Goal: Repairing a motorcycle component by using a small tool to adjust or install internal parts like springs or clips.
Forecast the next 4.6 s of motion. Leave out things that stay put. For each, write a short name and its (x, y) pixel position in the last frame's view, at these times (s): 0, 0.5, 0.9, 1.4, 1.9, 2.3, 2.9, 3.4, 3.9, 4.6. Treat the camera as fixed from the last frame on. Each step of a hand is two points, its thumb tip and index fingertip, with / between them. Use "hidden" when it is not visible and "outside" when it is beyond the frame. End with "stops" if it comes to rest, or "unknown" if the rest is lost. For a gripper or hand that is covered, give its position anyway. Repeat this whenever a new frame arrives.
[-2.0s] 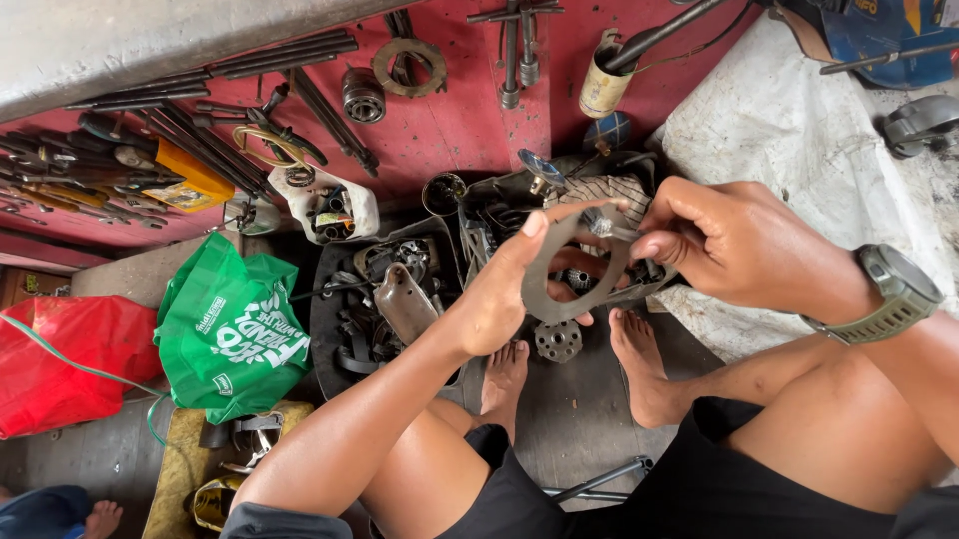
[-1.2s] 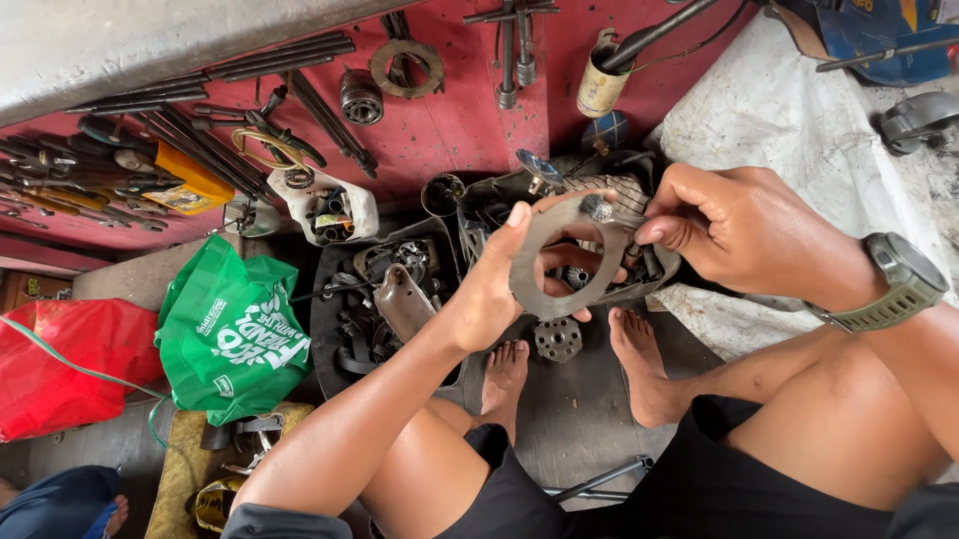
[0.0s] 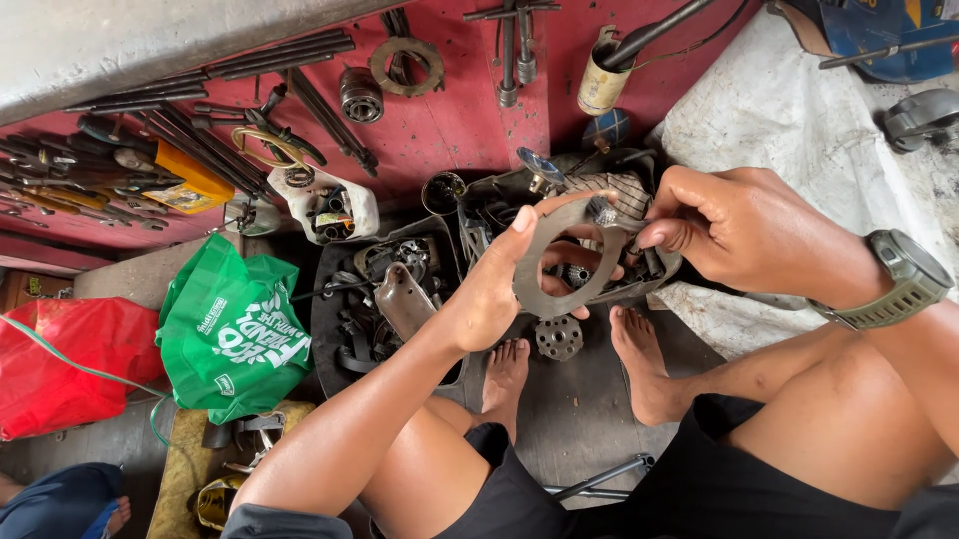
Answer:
left hand: (527, 216)/(603, 194) (551, 223)/(612, 215) (552, 223)/(608, 212) (538, 216)/(611, 203) (534, 215)/(607, 200) (514, 198)/(600, 190) (521, 206)/(595, 192) (540, 217)/(621, 201) (554, 226)/(618, 212) (532, 213)/(615, 201)

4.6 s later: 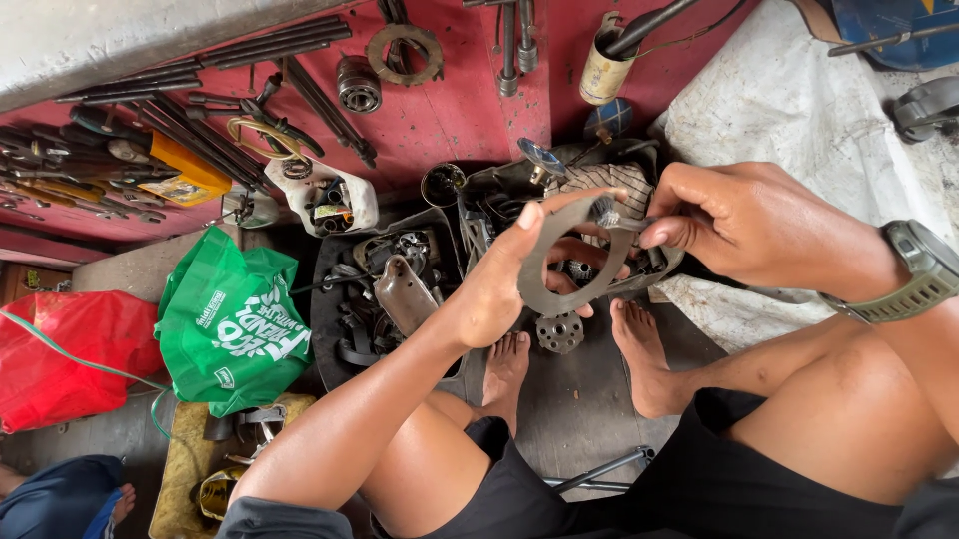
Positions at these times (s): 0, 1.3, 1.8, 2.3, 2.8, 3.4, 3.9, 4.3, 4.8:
small toothbrush-style brush: (637, 225) (634, 235) (631, 237) (632, 228) (640, 218) (636, 229) (639, 224) (645, 217) (645, 205)
left hand: (533, 205)/(619, 193) (552, 213)/(625, 203) (551, 217)/(624, 206) (537, 205)/(620, 196) (522, 202)/(611, 191) (552, 213)/(625, 211) (551, 213)/(625, 208) (551, 212)/(590, 204) (518, 187)/(607, 191)
right hand: (646, 235)/(663, 224) (649, 237)/(664, 235) (647, 240)/(664, 236) (646, 233)/(668, 228) (658, 219)/(676, 222) (648, 233)/(672, 238) (657, 222)/(680, 234) (667, 224)/(674, 229) (668, 208)/(674, 215)

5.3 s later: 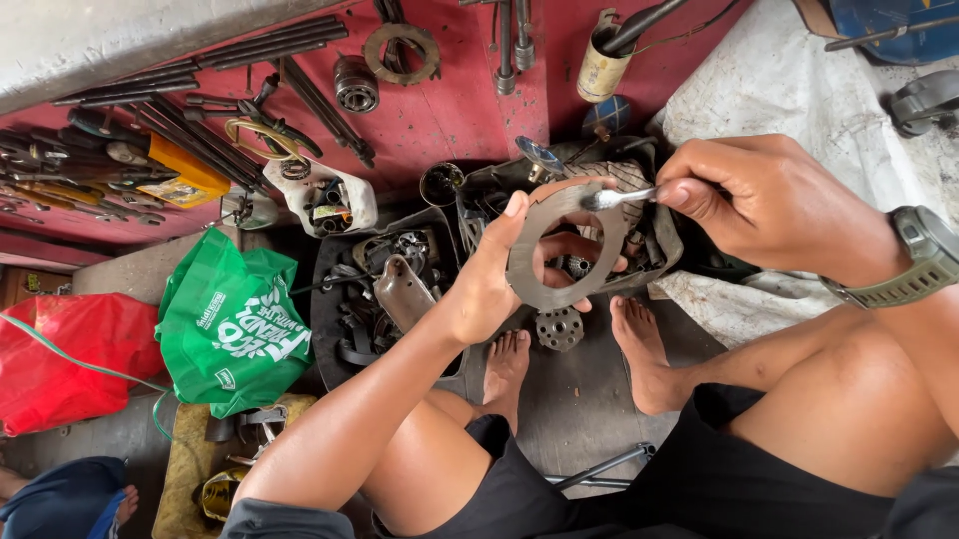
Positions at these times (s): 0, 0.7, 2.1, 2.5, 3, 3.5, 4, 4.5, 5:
flat grey metal ring plate: (565, 247) (577, 247) (588, 252) (588, 252) (585, 248) (581, 248) (573, 240) (564, 228) (562, 221)
small toothbrush-style brush: (644, 195) (637, 202) (620, 221) (617, 226) (619, 216) (626, 193) (615, 194) (580, 236) (572, 238)
left hand: (524, 194)/(599, 184) (534, 210)/(608, 178) (545, 222)/(605, 179) (546, 224)/(603, 181) (540, 221)/(602, 175) (539, 227)/(599, 174) (527, 219)/(584, 168) (510, 215)/(575, 157) (497, 183)/(571, 149)
right hand: (668, 193)/(672, 198) (659, 201)/(665, 198) (641, 221)/(659, 202) (640, 227)/(656, 203) (640, 221)/(656, 198) (650, 197)/(672, 184) (646, 197)/(653, 195) (614, 249)/(616, 211) (599, 257)/(610, 220)

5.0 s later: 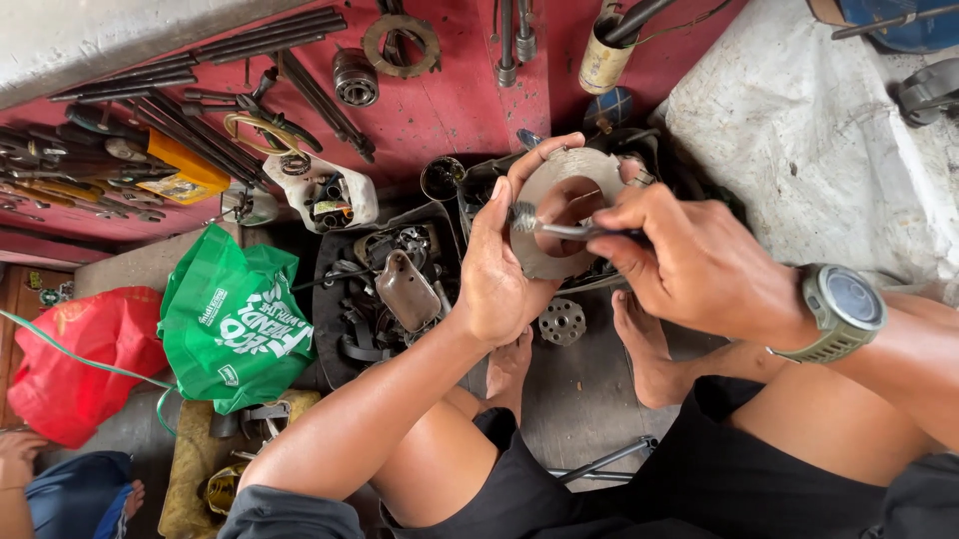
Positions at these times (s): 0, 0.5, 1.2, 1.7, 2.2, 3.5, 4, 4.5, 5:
flat grey metal ring plate: (568, 214) (574, 210) (569, 207) (565, 209) (555, 106) outside (547, 92) (586, 167) (590, 183)
small toothbrush-style brush: (577, 232) (600, 191) (577, 232) (595, 182) (575, 79) outside (572, 67) (609, 136) (605, 165)
left hand: (503, 176)/(577, 141) (515, 173)/(584, 138) (505, 172)/(578, 132) (503, 174)/(573, 131) (466, 59)/outside outside (448, 49)/outside (513, 116)/(600, 77) (519, 132)/(598, 98)
right hand: (604, 251)/(615, 213) (625, 216)/(643, 192) (602, 253)/(610, 223) (617, 205)/(635, 189) (610, 114)/(627, 72) outside (602, 97)/(625, 62) (633, 172)/(652, 142) (637, 189)/(652, 159)

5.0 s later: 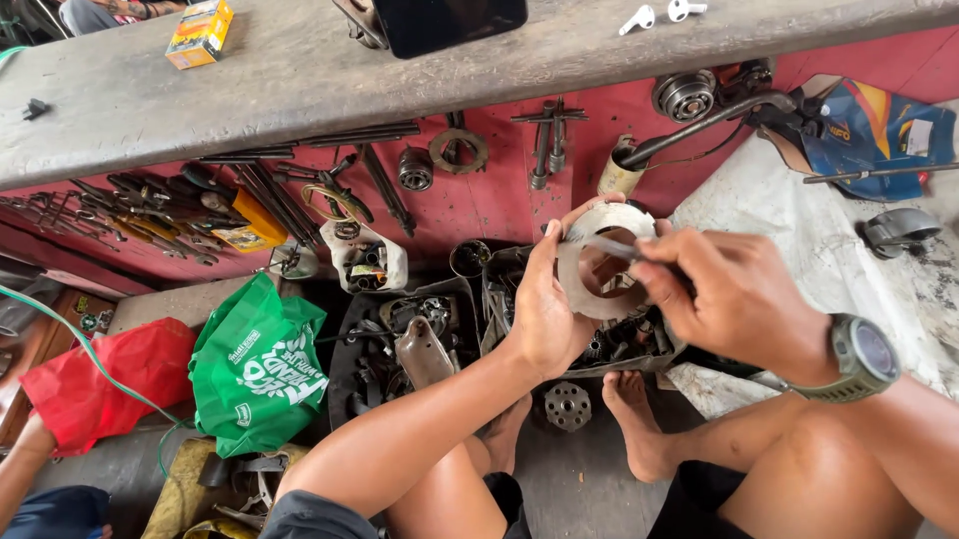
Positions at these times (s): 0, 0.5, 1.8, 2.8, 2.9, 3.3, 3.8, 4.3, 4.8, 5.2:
flat grey metal ring plate: (607, 260) (603, 258) (581, 281) (579, 288) (581, 288) (585, 293) (578, 295) (556, 284) (546, 292) (543, 291)
small toothbrush-style brush: (619, 250) (609, 261) (600, 277) (601, 240) (592, 256) (603, 265) (600, 273) (554, 135) (464, 70) (489, 86)
left hand: (556, 218)/(616, 202) (550, 223)/(608, 203) (537, 242)/(595, 220) (534, 246)/(601, 228) (537, 244)/(605, 230) (547, 247)/(613, 239) (540, 249)/(603, 240) (512, 241)/(578, 229) (505, 249)/(574, 231) (502, 250)/(573, 233)
right hand: (643, 271)/(655, 250) (633, 276)/(647, 261) (624, 292)/(632, 275) (631, 243)/(639, 228) (624, 257)/(627, 246) (631, 264)/(635, 257) (625, 274)/(627, 261) (577, 128)/(555, 83) (498, 68)/(515, 64) (520, 81)/(515, 59)

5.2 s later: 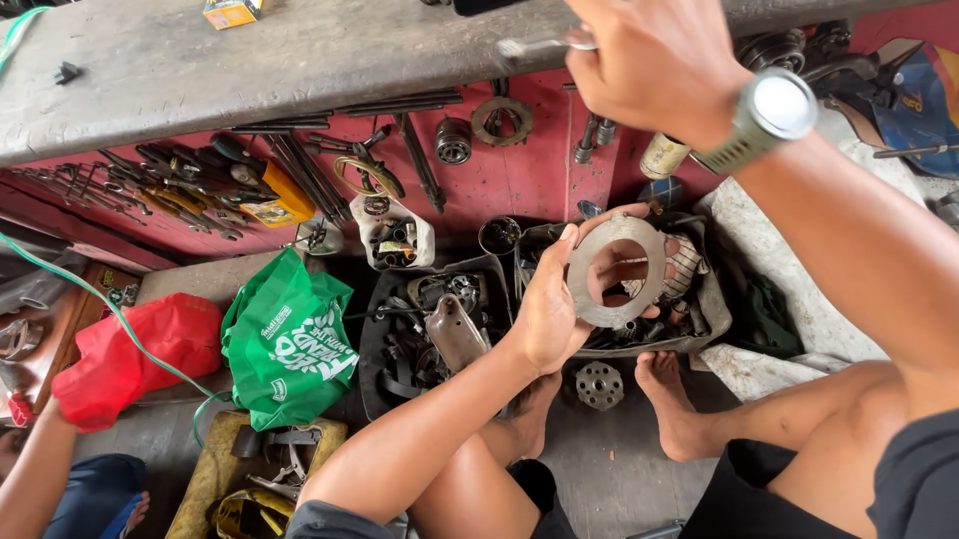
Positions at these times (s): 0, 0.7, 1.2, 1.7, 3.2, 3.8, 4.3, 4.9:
flat grey metal ring plate: (616, 271) (626, 278) (635, 281) (647, 289) (668, 295) (683, 302) (691, 309) (687, 311)
small toothbrush-style brush: (556, 43) (683, 229) (671, 242) (677, 234) (702, 226) (711, 226) (709, 242) (710, 243)
left hand: (576, 226)/(647, 208) (585, 229)/(657, 221) (597, 232)/(660, 219) (605, 240)/(671, 224) (621, 260)/(676, 217) (643, 291)/(688, 222) (665, 313)/(696, 230) (664, 317)/(696, 237)
right hand: (592, 38)/(587, 13) (699, 250)/(697, 207) (692, 253)/(693, 230) (706, 243)/(704, 226) (727, 231)/(710, 219) (735, 229)/(716, 219) (737, 242)/(717, 229) (735, 245)/(717, 231)

